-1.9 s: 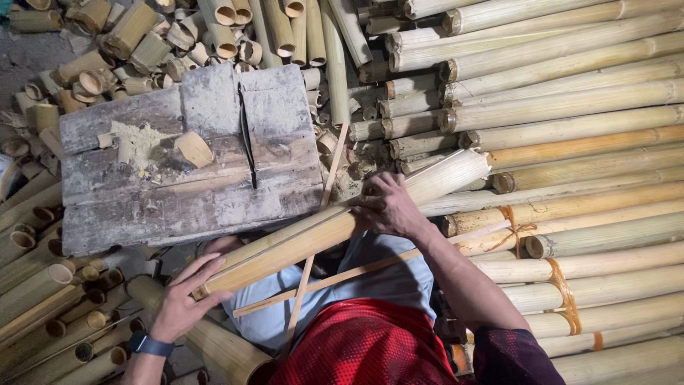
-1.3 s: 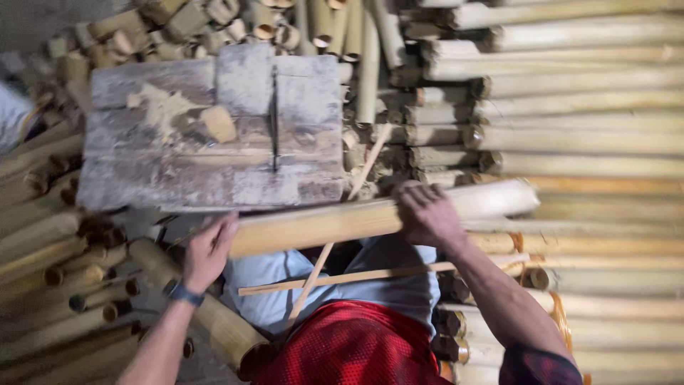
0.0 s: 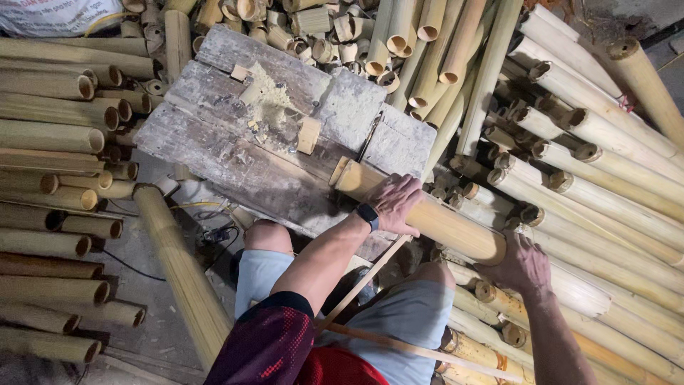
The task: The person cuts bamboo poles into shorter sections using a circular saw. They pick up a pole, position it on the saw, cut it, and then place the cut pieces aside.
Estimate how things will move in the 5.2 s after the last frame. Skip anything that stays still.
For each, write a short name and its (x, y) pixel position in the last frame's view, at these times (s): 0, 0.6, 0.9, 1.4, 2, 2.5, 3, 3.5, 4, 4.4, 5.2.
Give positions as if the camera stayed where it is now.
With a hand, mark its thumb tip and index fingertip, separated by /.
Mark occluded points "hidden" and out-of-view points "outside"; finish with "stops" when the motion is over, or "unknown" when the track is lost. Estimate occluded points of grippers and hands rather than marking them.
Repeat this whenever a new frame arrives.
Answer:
yellowish bamboo pole: (465, 235) (468, 234) (468, 236) (470, 235) (463, 269) (435, 304) (427, 284) (423, 290) (427, 288) (474, 301) (450, 265)
thin bamboo measuring stick: hidden hidden hidden hidden hidden hidden (442, 261) (434, 286) (434, 282) (474, 303) (457, 258)
left hand: (412, 235)/(413, 196) (417, 238)/(418, 195) (416, 233)/(415, 192) (417, 236)/(422, 191) (338, 177)/(313, 166) (325, 224)/(337, 236) (357, 235)/(344, 178) (352, 231)/(335, 209) (353, 231)/(333, 215) (374, 252)/(356, 232) (436, 222)/(428, 207)
right hand: (475, 268)/(502, 231) (478, 266)/(502, 232) (479, 267)/(502, 234) (480, 267)/(497, 234) (470, 300)/(491, 262) (441, 328)/(461, 292) (432, 311)/(464, 286) (451, 303)/(454, 284) (455, 313)/(415, 295) (508, 308)/(494, 295) (460, 305)/(480, 262)

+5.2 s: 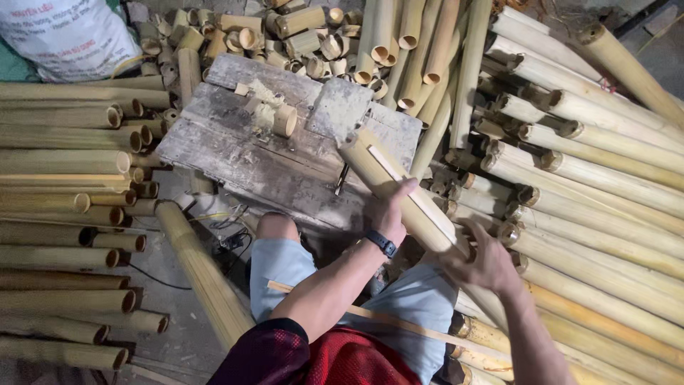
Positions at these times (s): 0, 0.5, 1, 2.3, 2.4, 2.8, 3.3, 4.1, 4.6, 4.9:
yellowish bamboo pole: (433, 227) (449, 228) (449, 218) (459, 210) (457, 210) (459, 207) (460, 205) (455, 234) (430, 256) (423, 262)
short bamboo end offcut: hidden hidden hidden hidden hidden hidden hidden (335, 182) (304, 200) (310, 180)
left hand: (412, 184)/(407, 177) (404, 211)/(393, 210) (405, 221)/(407, 180) (402, 211)/(404, 172) (406, 214)/(409, 177) (403, 208)/(403, 172) (404, 210)/(405, 171) (359, 181)/(323, 163) (316, 179)/(318, 178) (329, 165)/(322, 174)
right hand: (448, 264)/(463, 224) (451, 253)/(478, 223) (467, 249)/(478, 214) (478, 243)/(501, 203) (478, 242)/(502, 204) (478, 238)/(499, 203) (475, 236)/(497, 210) (468, 262)/(487, 228) (450, 287)/(463, 253) (434, 300)/(451, 269)

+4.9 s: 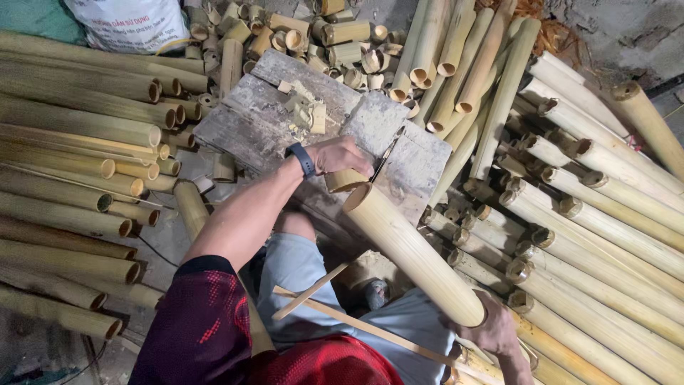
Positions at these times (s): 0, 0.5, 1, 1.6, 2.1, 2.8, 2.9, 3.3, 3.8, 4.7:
yellowish bamboo pole: (438, 280) (439, 273) (443, 310) (424, 205) (225, 119) hidden hidden hidden hidden hidden
thin bamboo measuring stick: hidden hidden (451, 289) (433, 172) (398, 121) (584, 286) (588, 326) outside outside outside
short bamboo end offcut: (345, 180) (368, 172) (354, 201) (392, 251) hidden hidden hidden hidden hidden hidden
left hand: (367, 168)/(357, 175) (376, 165)/(373, 160) (361, 172)/(370, 189) (405, 269)/(396, 241) (255, 160)/(247, 159) (306, 171)/(307, 162) (346, 214)/(351, 201) (392, 336)/(404, 302) (379, 327)/(389, 306) (476, 339)/(470, 316)
right hand: (444, 320)/(465, 292) (449, 325)/(470, 300) (468, 339)/(485, 303) (430, 267)/(450, 243) (407, 218)/(417, 232) (563, 353)/(556, 362) (557, 383)/outside outside outside outside

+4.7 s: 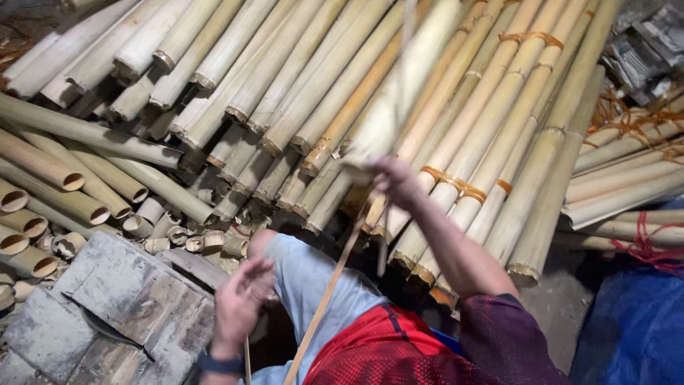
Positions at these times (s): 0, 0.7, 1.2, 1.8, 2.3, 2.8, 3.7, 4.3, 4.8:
pale green cracked bamboo pole: (401, 86) (256, 212) (263, 279) (269, 258) (200, 94) (189, 270) (236, 206) (238, 193) (241, 181)
thin bamboo measuring stick: (398, 128) (189, 300) (267, 270) (264, 245) (223, 258) (169, 274) (209, 213) (235, 218) (210, 189)
left hand: (270, 278)/(265, 258) (253, 350)/(229, 315) outside/(197, 377) outside/(205, 370) (154, 354)/(95, 335) (110, 309)/(121, 290) (212, 266)/(167, 262) (212, 255)/(167, 248) (213, 254)/(167, 246)
right hand: (371, 159)/(370, 163) (291, 244)/(275, 237) (286, 258)/(272, 251) (286, 217)/(289, 224) (158, 117)/(146, 73) (210, 281)/(163, 251) (253, 212)/(223, 195) (253, 210)/(222, 178) (271, 170)/(248, 138)

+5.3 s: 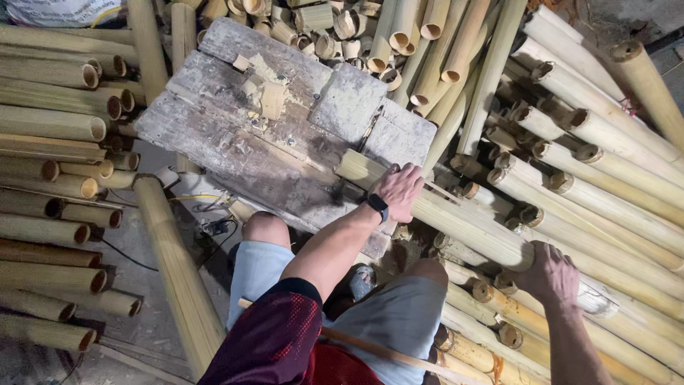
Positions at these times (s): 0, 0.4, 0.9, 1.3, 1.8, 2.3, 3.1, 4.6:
thin bamboo measuring stick: (454, 200) (462, 208) (473, 219) (461, 242) (468, 209) (459, 238) hidden hidden
right hand: (501, 276)/(533, 246) (501, 274)/(528, 251) (503, 276)/(523, 252) (497, 270)/(523, 237) (496, 267)/(522, 240) (497, 271)/(518, 246) (498, 272)/(516, 242) (504, 250)/(510, 243)

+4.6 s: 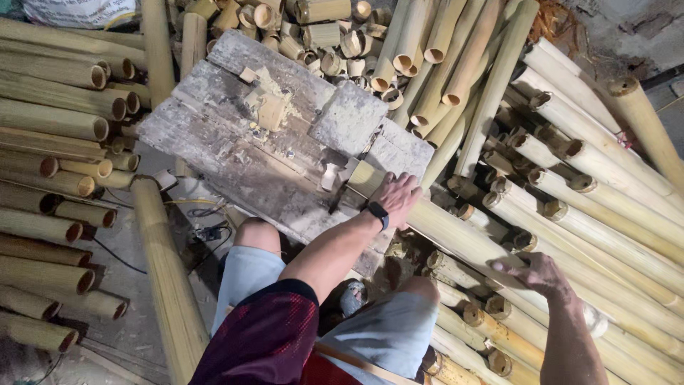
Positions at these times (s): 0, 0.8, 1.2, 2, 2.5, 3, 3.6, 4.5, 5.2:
pale green cracked bamboo pole: (472, 248) (442, 287) (397, 283) (392, 297) (404, 302) (410, 302) (636, 297) (448, 269) (450, 257)
thin bamboo measuring stick: hidden (424, 298) (391, 299) (430, 290) (410, 291) (412, 291) hidden hidden hidden
left hand: (402, 229)/(415, 189) (365, 221)/(359, 186) (269, 182)/(285, 192) (277, 223)/(291, 202) (331, 245)/(307, 226) (325, 240)/(304, 229) (432, 294)/(422, 235) (404, 242)/(357, 209) (405, 248)/(418, 212)
right hand: (500, 268)/(507, 262) (494, 299)/(495, 321) (453, 296)/(450, 312) (456, 310)/(456, 316) (430, 306)/(435, 299) (435, 320)/(405, 310) (596, 311)/(626, 293) (458, 294)/(478, 273) (467, 286)/(480, 263)

